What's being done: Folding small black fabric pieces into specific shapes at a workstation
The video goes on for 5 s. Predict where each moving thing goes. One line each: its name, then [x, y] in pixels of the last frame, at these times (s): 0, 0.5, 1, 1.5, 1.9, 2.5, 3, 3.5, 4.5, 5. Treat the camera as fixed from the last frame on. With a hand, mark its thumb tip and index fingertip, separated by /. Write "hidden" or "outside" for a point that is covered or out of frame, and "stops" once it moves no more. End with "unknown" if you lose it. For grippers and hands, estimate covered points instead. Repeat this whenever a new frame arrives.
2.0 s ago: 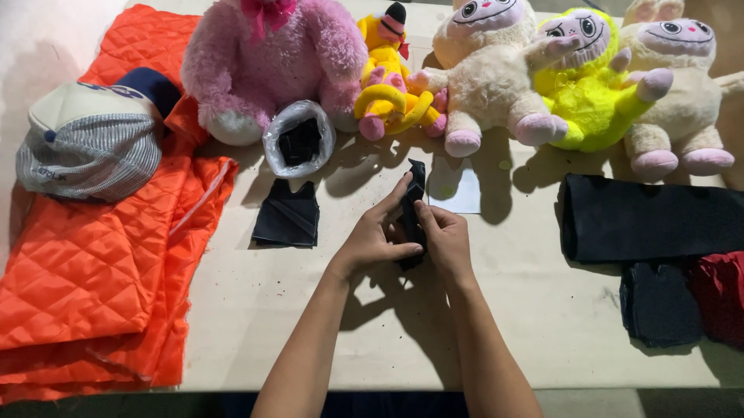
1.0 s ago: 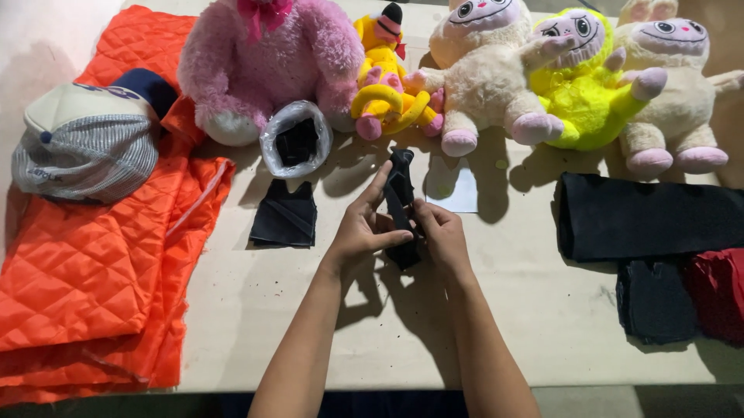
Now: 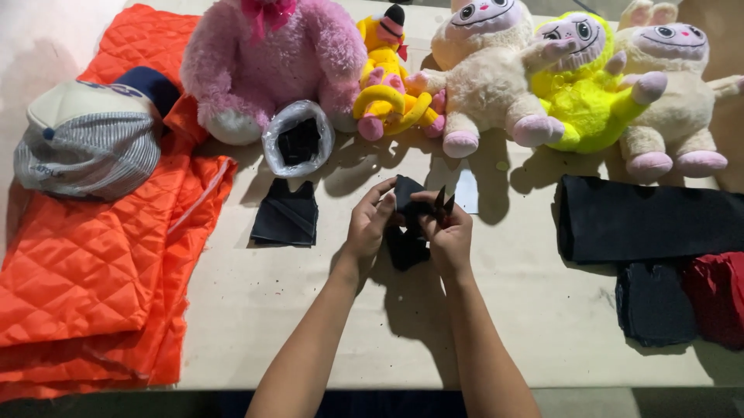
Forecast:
small black fabric piece: [408, 218] [401, 226] [394, 213] [399, 230] [387, 218] [401, 218] [408, 224] [393, 216] [395, 220] [385, 215]
black thread snips: [443, 210] [441, 207] [433, 206] [443, 204] [435, 202] [442, 201] [446, 202] [424, 202] [410, 204] [408, 201]
left hand: [389, 191]/[398, 177] [400, 201]/[395, 201] [385, 196]/[384, 194] [402, 197]/[399, 213] [385, 190]/[382, 184] [408, 208]/[394, 174] [404, 205]/[407, 184] [392, 195]/[389, 180] [395, 200]/[396, 188] [394, 199]/[382, 174]
right hand: [420, 214]/[415, 195] [432, 212]/[426, 183] [419, 197]/[412, 210] [403, 214]/[410, 199] [417, 196]/[410, 196] [416, 203]/[418, 206] [422, 197]/[419, 195] [433, 195]/[409, 194] [417, 204]/[395, 196] [418, 204]/[408, 196]

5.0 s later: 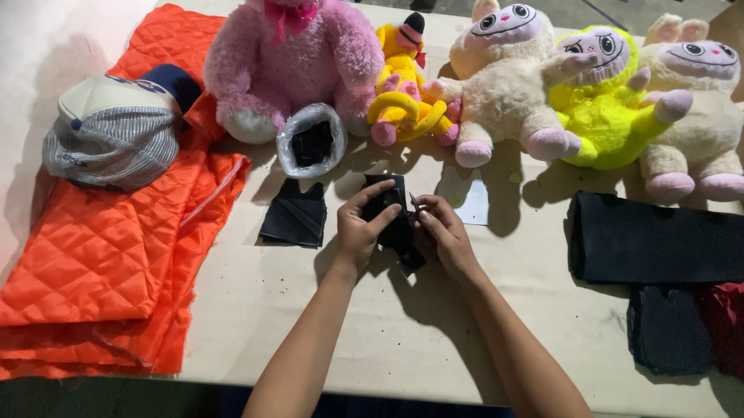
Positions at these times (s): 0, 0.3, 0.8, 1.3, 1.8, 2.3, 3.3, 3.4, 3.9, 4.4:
black thread snips: [416, 208] [412, 218] [412, 220] [413, 221] [415, 224] [413, 219] stops
left hand: [401, 205]/[391, 180] [404, 207]/[384, 169] [408, 216]/[389, 167] [409, 217]/[387, 166] [412, 224]/[392, 168] [409, 223]/[387, 165] [410, 223]/[385, 162] [411, 223]/[385, 162] [416, 226]/[390, 164] [422, 233]/[398, 168]
right hand: [426, 212]/[416, 203] [419, 214]/[409, 209] [416, 215]/[410, 210] [418, 216]/[411, 213] [419, 216]/[411, 214] [416, 219]/[410, 218] [422, 215]/[414, 215] stops

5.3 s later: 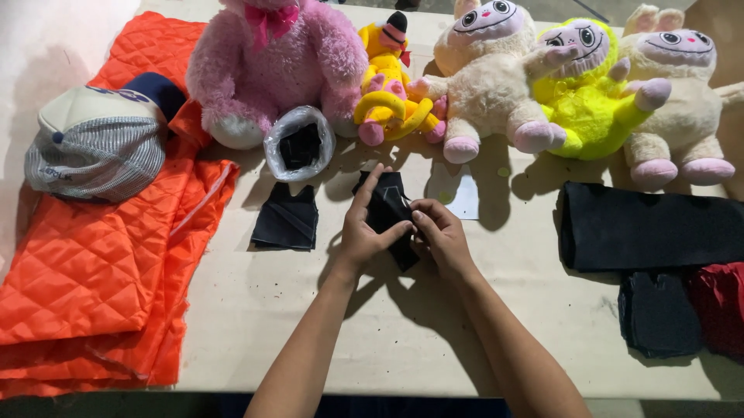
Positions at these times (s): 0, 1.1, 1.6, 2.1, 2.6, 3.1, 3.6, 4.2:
small black fabric piece: [391, 216] [398, 218] [401, 219] [402, 221] [394, 221] [394, 230] [391, 234] [388, 234]
black thread snips: [409, 209] [418, 213] [420, 214] [421, 213] [419, 205] [435, 196] [433, 207] [418, 219]
left hand: [413, 226]/[380, 164] [419, 238]/[395, 169] [420, 242]/[399, 172] [423, 247]/[405, 176] [416, 241]/[403, 177] [401, 209]/[402, 194] [398, 221]/[402, 201] [395, 222]/[393, 194]
right hand: [419, 212]/[410, 208] [423, 211]/[415, 206] [425, 207]/[418, 202] [424, 208]/[417, 203] [426, 207]/[421, 200] [442, 199]/[436, 189] [432, 211]/[429, 203] [430, 215]/[421, 227]

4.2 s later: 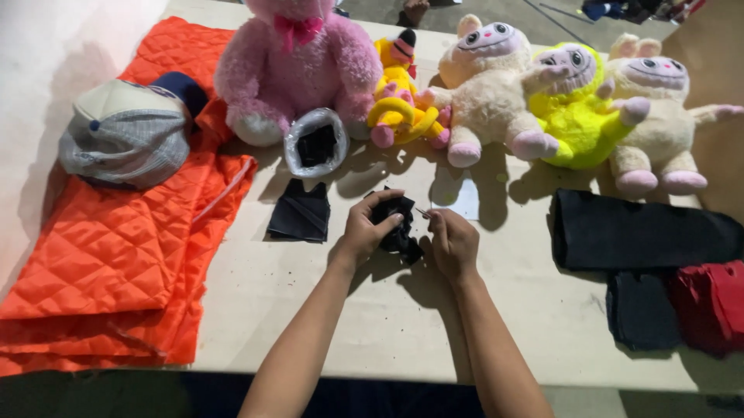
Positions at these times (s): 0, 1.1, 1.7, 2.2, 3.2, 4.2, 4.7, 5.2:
black thread snips: [425, 215] [414, 227] [415, 224] [414, 225] [414, 225] [428, 228] stops
left hand: [404, 217]/[403, 191] [405, 226]/[407, 199] [409, 231]/[410, 201] [408, 233]/[410, 202] [408, 233]/[408, 198] [412, 236]/[408, 195] [414, 236]/[406, 194] [416, 241]/[410, 197]
right hand: [437, 211]/[427, 222] [416, 221]/[418, 228] stops

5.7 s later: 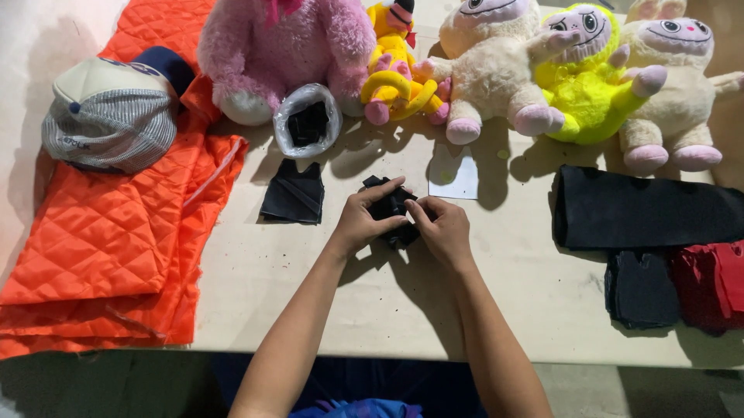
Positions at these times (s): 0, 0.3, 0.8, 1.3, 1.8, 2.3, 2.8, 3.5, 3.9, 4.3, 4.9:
small black fabric piece: [392, 210] [392, 211] [391, 210] [394, 213] [396, 203] [409, 195] [401, 198] [402, 200] [395, 197] [390, 191] [389, 184]
black thread snips: [422, 209] [422, 209] [418, 203] [422, 203] [436, 191] [446, 191] [427, 197] [431, 195] [430, 194] [404, 205] [397, 208]
left hand: [411, 225]/[407, 180] [411, 227]/[406, 180] [411, 223]/[402, 175] [411, 232]/[407, 178] [394, 210]/[377, 160] [391, 200]/[388, 169] [393, 181]/[390, 156] [391, 182]/[391, 168] [385, 186]/[383, 164] [375, 181]/[374, 160] [377, 182]/[374, 159]
right hand: [410, 201]/[411, 213] [409, 202]/[411, 213] [420, 194]/[415, 207] [405, 207]/[406, 200] [418, 197]/[422, 198] [423, 192]/[430, 191] [405, 194]/[406, 199] [411, 194]/[412, 197] [423, 198]/[416, 195] [400, 210]/[390, 204] [403, 203]/[388, 200]

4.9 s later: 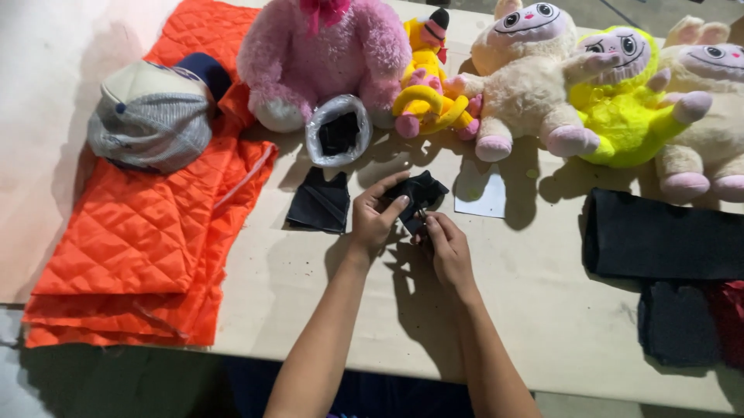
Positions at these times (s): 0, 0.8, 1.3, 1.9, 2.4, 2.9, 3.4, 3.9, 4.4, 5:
left hand: [407, 195]/[405, 172] [415, 207]/[409, 177] [416, 209]/[412, 172] [414, 207]/[408, 173] [413, 203]/[402, 165] [417, 206]/[402, 162] [417, 206]/[398, 159] [422, 210]/[397, 157] stops

